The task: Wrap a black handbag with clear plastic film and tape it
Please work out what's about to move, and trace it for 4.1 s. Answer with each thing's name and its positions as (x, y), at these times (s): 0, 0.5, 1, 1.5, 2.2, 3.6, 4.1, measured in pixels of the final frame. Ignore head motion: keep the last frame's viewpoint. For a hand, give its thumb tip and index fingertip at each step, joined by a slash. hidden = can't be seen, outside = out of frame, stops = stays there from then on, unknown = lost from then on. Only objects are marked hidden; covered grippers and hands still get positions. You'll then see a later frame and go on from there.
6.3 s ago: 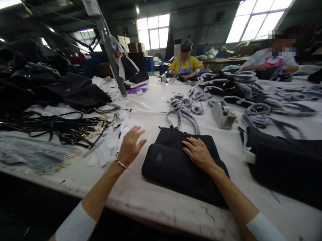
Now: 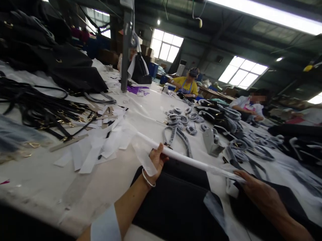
clear plastic film strip: (189, 161) (193, 158) (177, 167) (174, 166) (176, 170) (174, 171) (181, 173)
left hand: (162, 143)/(163, 147) (171, 148)/(168, 150) (157, 141)/(161, 145) (142, 136)/(143, 138) (116, 133)/(120, 135) (170, 171)/(166, 168) (171, 168)/(166, 165)
right hand: (241, 181)/(234, 174) (261, 184)/(258, 165) (176, 167)/(172, 159) (178, 169)/(175, 162) (175, 171)/(173, 165) (179, 191)/(177, 182) (208, 184)/(207, 191)

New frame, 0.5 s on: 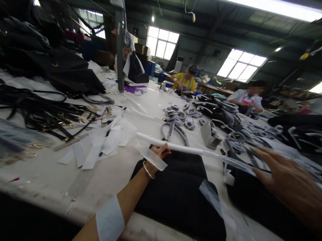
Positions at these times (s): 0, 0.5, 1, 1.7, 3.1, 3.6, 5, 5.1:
clear plastic film strip: (189, 150) (173, 160) (171, 159) (173, 163) (171, 164) (178, 165) (182, 167) (182, 167)
left hand: (167, 142)/(165, 144) (154, 136)/(157, 140) (139, 132)/(140, 135) (115, 131)/(118, 133) (168, 164)/(164, 162) (168, 161)/(163, 159) (167, 161)/(166, 162) (167, 161)/(166, 162)
right hand: (250, 169)/(249, 152) (173, 160)/(169, 153) (175, 162)/(172, 155) (172, 164)/(170, 158) (176, 181)/(174, 173) (203, 173)/(203, 180) (205, 172)/(204, 166) (205, 173)/(203, 169)

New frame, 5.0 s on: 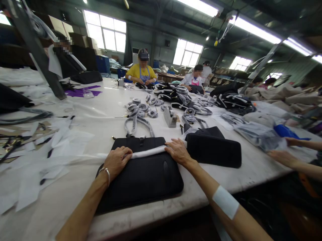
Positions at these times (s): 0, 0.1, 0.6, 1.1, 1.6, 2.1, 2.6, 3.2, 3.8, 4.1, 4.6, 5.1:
black handbag: (142, 173) (142, 173) (142, 173) (147, 177) (144, 176) (143, 171) (139, 170) (142, 171) (144, 183) (144, 178) (146, 176) (148, 174)
clear plastic film strip: (146, 153) (145, 153) (135, 155) (92, 154) hidden hidden hidden hidden (59, 190) stops
left hand: (130, 155)/(131, 156) (130, 154)/(131, 156) (129, 154)/(129, 156) (135, 158)/(130, 161) (119, 157)/(114, 162) (119, 157)/(114, 166) (120, 161)/(114, 167) (114, 167)/(117, 169) (77, 236)/(107, 186) (97, 199)/(110, 177) (111, 165)/(110, 169) (140, 168)/(139, 153)
right hand: (165, 148)/(164, 144) (165, 149)/(164, 147) (172, 157)/(171, 158) (163, 158)/(163, 156) (155, 160)/(157, 158) (167, 158)/(168, 159) (165, 159)/(165, 157) (167, 161)/(168, 160) (191, 191)/(172, 173) (180, 186)/(171, 168) unknown

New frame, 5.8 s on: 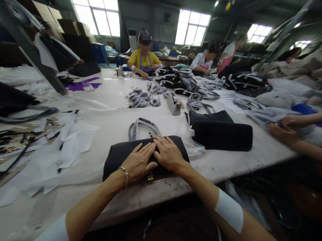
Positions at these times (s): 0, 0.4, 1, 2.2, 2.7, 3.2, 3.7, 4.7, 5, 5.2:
clear plastic film strip: (194, 151) (195, 148) (196, 140) (163, 156) (155, 158) (148, 163) (147, 165) (151, 160) (152, 160) (154, 160)
left hand: (155, 162)/(156, 146) (157, 161)/(159, 148) (157, 162)/(160, 148) (147, 156)/(150, 146) (139, 157)/(137, 163) (105, 136)/(123, 141) (129, 172)/(131, 171) (100, 172)/(112, 170) (77, 191)/(76, 183) (86, 183)/(87, 180)
right hand: (155, 151)/(152, 141) (200, 153)/(197, 156) (191, 143)/(195, 143) (135, 168)/(137, 153) (169, 153)/(169, 154) (154, 164)/(152, 163) (154, 164)/(153, 164) (121, 196)/(112, 174) (114, 202)/(105, 174) (116, 199)/(106, 174)

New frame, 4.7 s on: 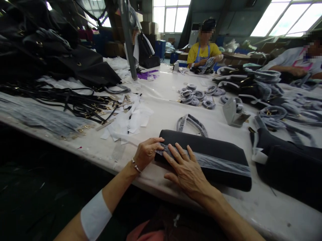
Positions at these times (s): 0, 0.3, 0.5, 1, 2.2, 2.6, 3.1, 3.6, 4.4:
clear plastic film strip: (202, 160) (201, 161) (203, 162) (203, 162) (204, 161) (204, 161) (201, 163) (196, 154) (192, 155)
left hand: (156, 147)/(164, 150) (141, 151)/(140, 146) (144, 149)/(145, 147) (146, 137)/(144, 138) (162, 146)/(169, 144) (156, 147)/(159, 149) (176, 160)/(175, 162) (175, 158)/(174, 158) (181, 146)/(171, 154)
right hand: (166, 175)/(164, 153) (158, 175)/(157, 150) (159, 174)/(158, 150) (159, 175)/(158, 150) (158, 175)/(160, 151) (159, 174)/(158, 147) (159, 175)/(160, 149) (189, 163)/(191, 156) (208, 155)/(205, 157)

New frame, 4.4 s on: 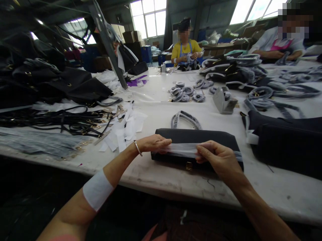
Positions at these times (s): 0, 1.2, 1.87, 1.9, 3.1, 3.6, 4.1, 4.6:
clear plastic film strip: (185, 150) (187, 150) (184, 158) (184, 158) (187, 160) (183, 160) stops
left hand: (174, 143)/(166, 153) (166, 142)/(164, 139) (165, 143)/(162, 143) stops
right hand: (197, 147)/(198, 149) (203, 149)/(209, 156) (207, 158)/(203, 142) (207, 162)/(203, 142) (205, 175)/(197, 169) (196, 177)/(193, 174) (194, 164)/(204, 173) (212, 199)/(200, 163)

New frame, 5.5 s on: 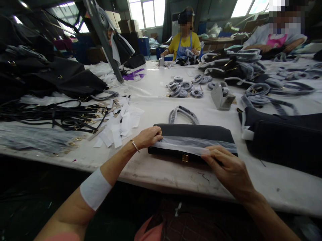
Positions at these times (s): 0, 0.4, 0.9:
right hand: (205, 156)/(205, 159) (210, 147)/(202, 141) (207, 157)/(201, 150)

